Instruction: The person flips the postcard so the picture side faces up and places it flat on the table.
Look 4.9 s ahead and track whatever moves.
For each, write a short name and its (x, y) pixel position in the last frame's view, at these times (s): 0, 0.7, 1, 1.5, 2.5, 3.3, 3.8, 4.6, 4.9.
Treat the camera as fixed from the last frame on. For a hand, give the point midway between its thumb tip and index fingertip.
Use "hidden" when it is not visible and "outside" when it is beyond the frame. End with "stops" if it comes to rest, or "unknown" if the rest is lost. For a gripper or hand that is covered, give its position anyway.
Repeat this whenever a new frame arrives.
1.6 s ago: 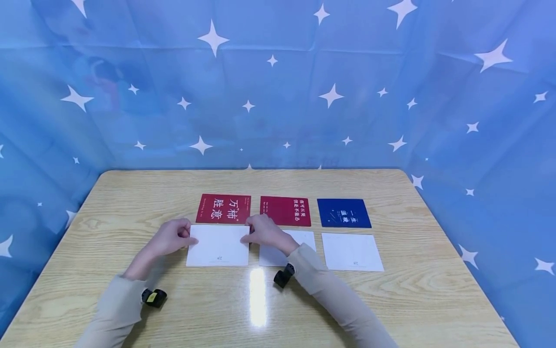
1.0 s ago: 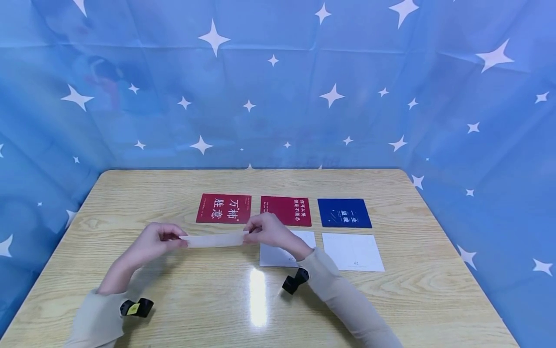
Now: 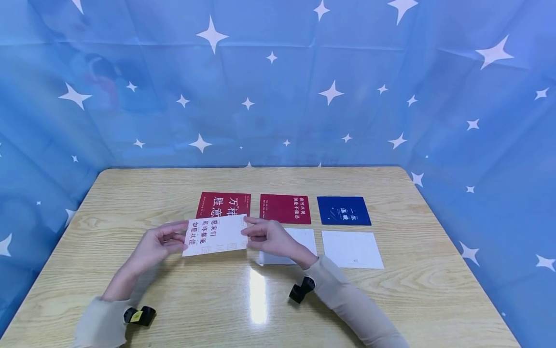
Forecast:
white postcard with red text: (216, 235) (216, 239) (215, 242) (216, 244) stops
left hand: (193, 237) (193, 239) (193, 241) (194, 241) (199, 240) (220, 223) (253, 223) (273, 233) (274, 234)
right hand: (251, 240) (250, 242) (249, 247) (249, 249) (255, 256) (265, 229) (286, 225) (309, 231) (312, 233)

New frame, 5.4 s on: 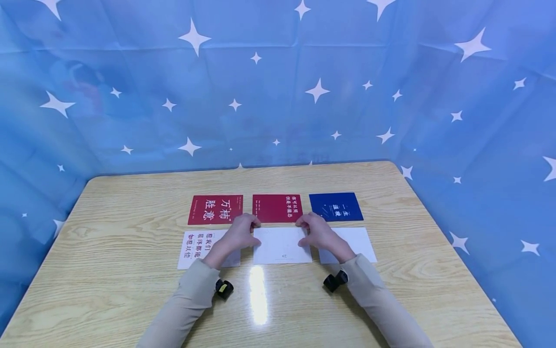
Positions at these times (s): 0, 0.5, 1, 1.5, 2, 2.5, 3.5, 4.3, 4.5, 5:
white postcard with red text: (282, 246) (282, 245) (282, 244) (282, 237) (282, 233) (283, 232) (283, 240) (282, 243) stops
left hand: (266, 236) (268, 236) (265, 236) (265, 232) (258, 233) (261, 233) (263, 240) (259, 252) (259, 252) (266, 245)
right hand: (304, 236) (304, 236) (309, 237) (315, 234) (318, 233) (317, 233) (317, 238) (313, 243) (313, 244) (316, 238)

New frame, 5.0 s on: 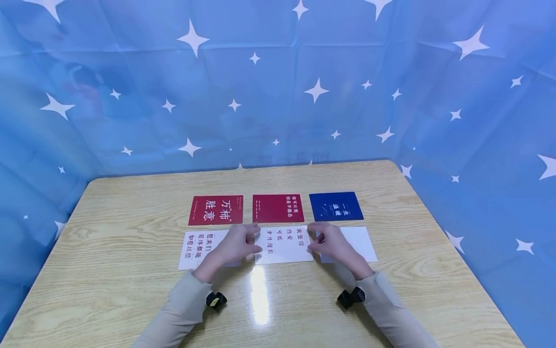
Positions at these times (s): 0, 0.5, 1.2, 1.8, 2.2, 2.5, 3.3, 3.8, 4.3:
left hand: (266, 245) (296, 227) (335, 232) (336, 235) (333, 236) stops
right hand: (316, 238) (339, 227) (361, 227) (369, 231) stops

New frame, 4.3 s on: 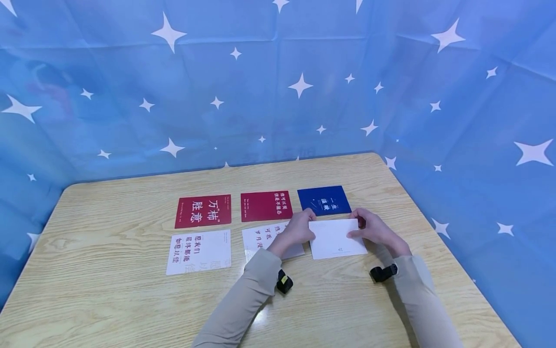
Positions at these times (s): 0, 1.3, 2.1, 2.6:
white postcard with red text: (337, 238) (344, 222) (343, 225) (344, 232)
right hand: (357, 228) (377, 226) (377, 228) (376, 232)

